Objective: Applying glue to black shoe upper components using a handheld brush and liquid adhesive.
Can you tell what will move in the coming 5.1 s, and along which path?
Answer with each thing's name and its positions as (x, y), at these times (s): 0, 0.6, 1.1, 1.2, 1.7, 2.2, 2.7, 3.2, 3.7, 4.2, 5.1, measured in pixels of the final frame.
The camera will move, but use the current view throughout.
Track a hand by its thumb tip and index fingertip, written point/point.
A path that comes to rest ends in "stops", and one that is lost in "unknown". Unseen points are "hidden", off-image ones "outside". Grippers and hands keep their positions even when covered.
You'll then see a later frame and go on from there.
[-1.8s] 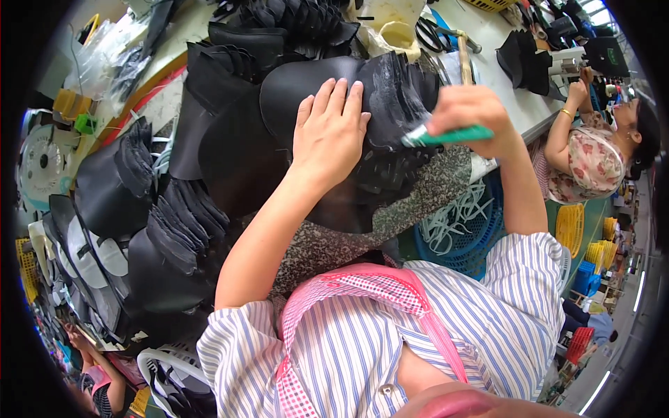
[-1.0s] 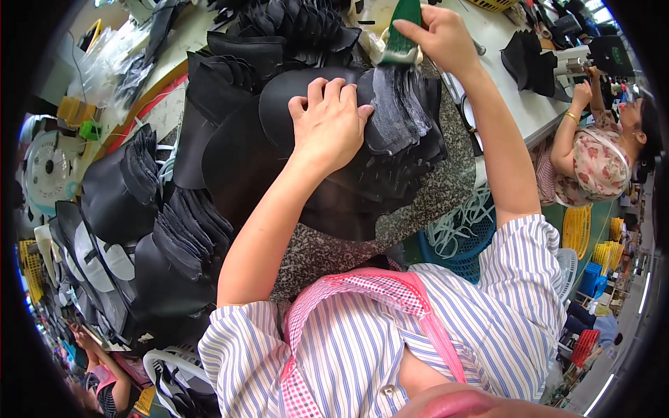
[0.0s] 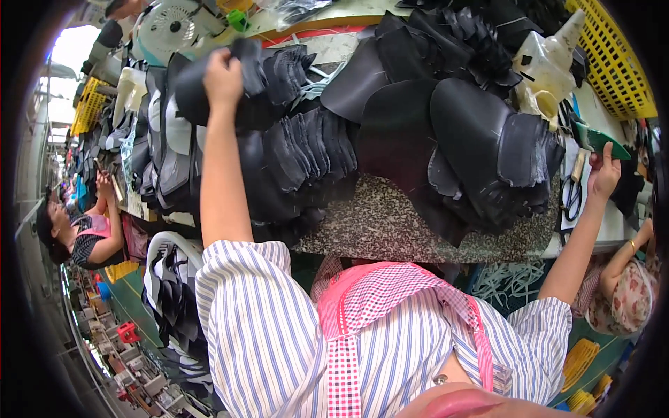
green glue brush: (600, 142) (568, 123) (549, 184) (559, 211) (553, 119) (561, 103) (605, 153) (569, 121) (555, 139) (558, 106) (572, 109)
black shoe upper piece: (214, 86) (292, 71) (292, 71) (292, 71) (292, 71) hidden hidden hidden hidden hidden hidden
black shoe upper piece: (481, 141) (481, 141) (481, 141) (481, 141) (481, 141) (267, 46) (237, 87) (247, 85) stops
black shoe upper piece: hidden hidden hidden hidden hidden (491, 137) (491, 137) (491, 137) (491, 137) (491, 137) (437, 72)
left hand: (237, 60)/(226, 51) (497, 162)/(506, 137) (494, 161)/(504, 136) (493, 159)/(502, 133) (503, 142)/(510, 109) (196, 39)/(197, 23) (253, 70)/(243, 57) (495, 160)/(507, 138) (491, 165)/(506, 143) (501, 150)/(504, 126) (384, 52)/(372, 20)
right hand: (609, 147)/(606, 146) (561, 125)/(562, 120) (552, 195)/(559, 187) (556, 212)/(561, 202) (551, 119)/(553, 120) (564, 108)/(564, 107) (609, 156)/(612, 154) (562, 127)/(562, 120) (554, 155)/(556, 145) (564, 110)/(570, 111) (567, 112)/(569, 117)

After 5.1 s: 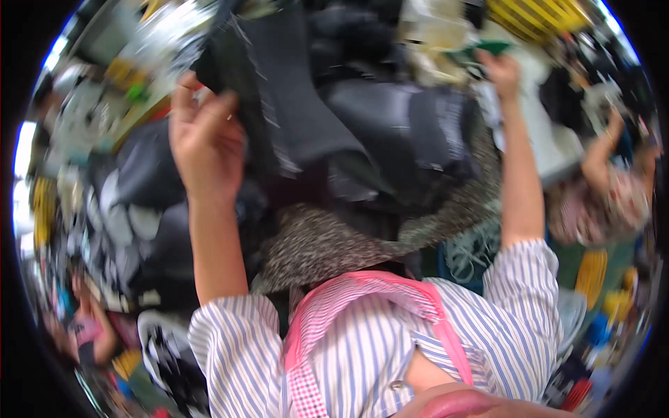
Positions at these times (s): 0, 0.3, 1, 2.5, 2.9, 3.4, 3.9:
green glue brush: (478, 50) (511, 68) (518, 63) (472, 64) (454, 53) (497, 67) (530, 75)
black shoe upper piece: (277, 94) (81, 196) (148, 180) (148, 180) (148, 180) (148, 180) hidden
black shoe upper piece: (385, 127) (385, 127) (385, 127) (385, 127) (396, 126) (286, 79) (116, 189)
left hand: (220, 102)/(202, 73) (42, 181)/(36, 161) (356, 118)/(365, 90) (416, 142)/(415, 109) (413, 145)/(416, 88) (242, 78)/(222, 49) (127, 159)/(116, 150)
right hand: (474, 55)/(477, 59) (515, 68)/(512, 66) (534, 72)/(532, 67) (464, 70)/(464, 68) (455, 56)/(462, 53) (503, 64)/(504, 71) (541, 75)/(538, 60)

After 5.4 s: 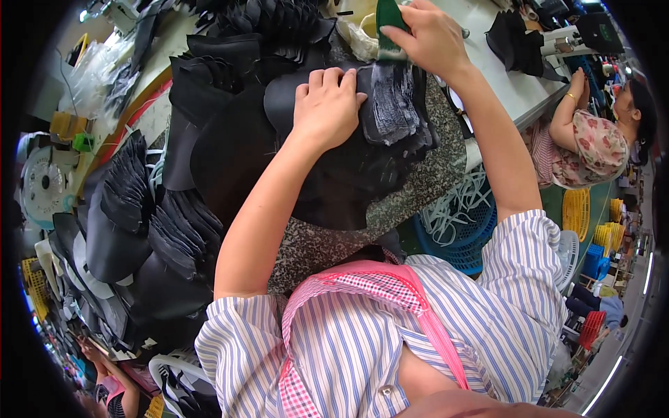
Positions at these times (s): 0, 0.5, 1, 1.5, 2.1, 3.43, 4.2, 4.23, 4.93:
green glue brush: (390, 26) (431, 7) (397, 11) (482, 37) (415, 53) (445, 150) (403, 24) (399, 28) (391, 32)
black shoe upper piece: (329, 110) (327, 114) (39, 209) (106, 240) (110, 243) stops
black shoe upper piece: hidden hidden (323, 121) (323, 121) (323, 121) (323, 121) (276, 101) (273, 98) (290, 245)
right hand: (386, 31)/(392, 21) (427, 6)/(435, 5) (404, 12)/(405, 13) (489, 36)/(488, 31) (417, 63)/(417, 55) (440, 157)/(445, 148) (395, 33)/(398, 21) (398, 36)/(400, 22) (351, 166)/(319, 100)

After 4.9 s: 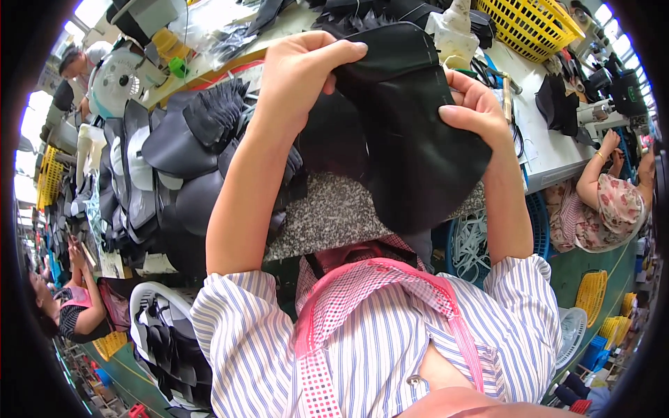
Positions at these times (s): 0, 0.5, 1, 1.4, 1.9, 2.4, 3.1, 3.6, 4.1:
green glue brush: (468, 73) (463, 73) (463, 73) (463, 73) (463, 73) (463, 73) (500, 88) (487, 88) (481, 143)
black shoe upper piece: (413, 120) (348, 112) (137, 153) (168, 156) (188, 146) stops
black shoe upper piece: (428, 127) (428, 127) (428, 127) (428, 127) (414, 133) (386, 128) (404, 129) (405, 128) (400, 131)
left hand: (362, 51)/(351, 63) (282, 37)/(285, 41) (141, 101)/(138, 92) (186, 128)/(174, 118) (426, 138)/(429, 104) (388, 127)/(387, 98) (424, 132)/(416, 109) (441, 127)/(435, 110) (433, 129)/(428, 112)
right hand: (445, 112)/(430, 81) (462, 117)/(425, 101) (463, 118)/(440, 110) (503, 96)/(503, 88) (441, 164)/(451, 140) (464, 84)/(476, 66) (504, 90)/(504, 92) (484, 101)/(484, 94) (483, 157)/(480, 149)

